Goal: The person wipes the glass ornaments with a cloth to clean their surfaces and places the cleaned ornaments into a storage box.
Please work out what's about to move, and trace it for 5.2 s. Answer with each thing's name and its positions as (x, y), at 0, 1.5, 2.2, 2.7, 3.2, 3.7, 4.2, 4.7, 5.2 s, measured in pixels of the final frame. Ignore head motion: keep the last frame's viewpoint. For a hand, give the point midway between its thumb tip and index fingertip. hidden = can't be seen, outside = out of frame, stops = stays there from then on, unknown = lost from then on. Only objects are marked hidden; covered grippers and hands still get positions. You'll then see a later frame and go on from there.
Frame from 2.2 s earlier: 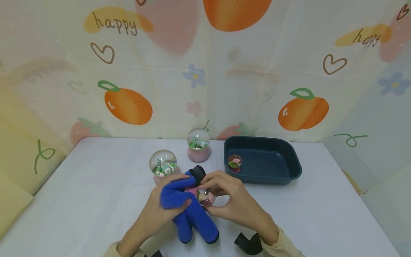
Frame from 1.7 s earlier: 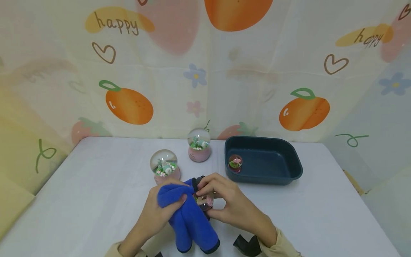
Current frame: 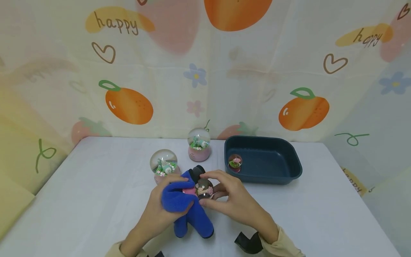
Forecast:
small glass globe with pink flower: (202, 190) (203, 196) (205, 194) (205, 199) (206, 196) (226, 173) (252, 156) (255, 164) (253, 166)
left hand: (186, 190) (184, 187) (189, 193) (189, 191) (185, 188) (179, 181) (187, 189) stops
right hand: (197, 190) (198, 198) (198, 197) (202, 203) (203, 201) (224, 176) (249, 155) (248, 160) (246, 162)

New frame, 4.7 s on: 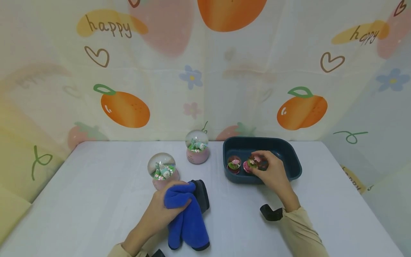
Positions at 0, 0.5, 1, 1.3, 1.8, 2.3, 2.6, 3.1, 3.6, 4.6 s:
blue cleaning cloth: (187, 213) (187, 215) (188, 217) (190, 221) (190, 221) (189, 221) (186, 220) (163, 216) (144, 215) (152, 223)
large snow globe with pink base: (163, 171) (163, 171) (163, 171) (163, 171) (163, 171) (163, 171) (163, 171) (163, 171) (163, 172) (181, 183)
left hand: (187, 192) (188, 192) (188, 193) (193, 200) (191, 200) (192, 199) (188, 200) (166, 194) (149, 194) (158, 209)
right hand: (247, 161) (244, 163) (245, 163) (245, 162) (241, 161) (208, 169) (193, 169) (182, 171) (167, 172) (177, 185)

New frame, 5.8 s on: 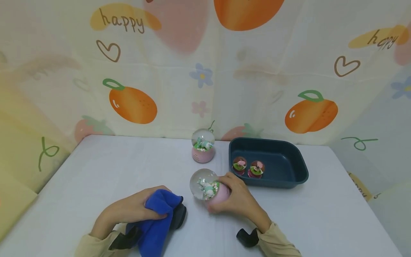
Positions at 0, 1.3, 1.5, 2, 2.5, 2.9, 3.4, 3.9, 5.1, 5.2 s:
blue cleaning cloth: (159, 221) (171, 194) (171, 193) (178, 201) (172, 207) (176, 203) (177, 195) (179, 209) (178, 204) (179, 204)
large snow globe with pink base: (209, 188) (206, 185) (207, 189) (206, 191) (206, 197) (206, 193) (209, 184) (209, 190) stops
left hand: (167, 207) (166, 171) (164, 171) (181, 183) (173, 178) (181, 186) (179, 186) (185, 189) stops
right hand: (207, 195) (210, 183) (211, 186) (208, 187) (209, 191) (208, 188) (210, 181) (211, 185) stops

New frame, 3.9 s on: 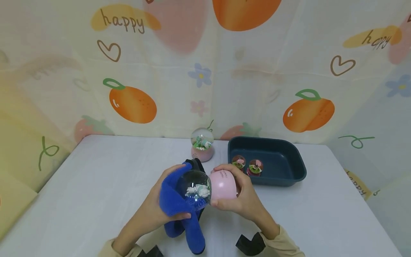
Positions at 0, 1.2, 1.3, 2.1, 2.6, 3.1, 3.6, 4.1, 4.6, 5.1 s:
large snow globe with pink base: (208, 187) (207, 188) (207, 188) (208, 186) (208, 188) (205, 188) (204, 193) (202, 191) (202, 194) (202, 197)
left hand: (185, 186) (185, 186) (185, 185) (180, 184) (181, 185) (181, 181) (179, 179) (182, 184) (181, 183) (174, 181)
right hand: (210, 183) (209, 185) (210, 185) (211, 182) (211, 182) (208, 184) (205, 190) (204, 189) (204, 191) (203, 194)

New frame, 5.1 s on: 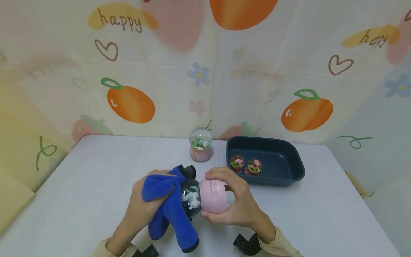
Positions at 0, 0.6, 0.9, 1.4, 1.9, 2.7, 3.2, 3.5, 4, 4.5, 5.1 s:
large snow globe with pink base: (199, 197) (199, 199) (197, 209) (200, 200) (204, 190) (204, 187) (204, 184) (206, 184) (204, 190) (202, 186) (200, 185)
left hand: (172, 180) (177, 186) (178, 190) (174, 183) (178, 184) (175, 182) (178, 184) stops
right hand: (200, 194) (200, 196) (199, 204) (203, 196) (207, 188) (208, 184) (207, 182) (209, 181) stops

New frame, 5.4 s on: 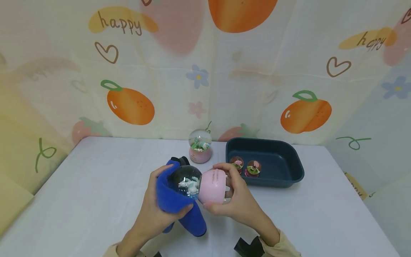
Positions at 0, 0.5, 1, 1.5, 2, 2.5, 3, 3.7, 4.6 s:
blue cleaning cloth: (175, 201) (174, 199) (174, 197) (173, 196) (176, 200) (177, 200) (176, 209) (167, 218) (178, 206)
large snow globe with pink base: (198, 185) (196, 186) (197, 185) (198, 182) (196, 186) (197, 193) (199, 201) (198, 220) (204, 188)
left hand: (178, 184) (179, 184) (180, 181) (177, 182) (184, 185) (184, 184) (186, 188) (183, 199) (186, 190)
right hand: (206, 183) (203, 187) (204, 184) (204, 182) (203, 185) (200, 195) (202, 203) (204, 217) (212, 184)

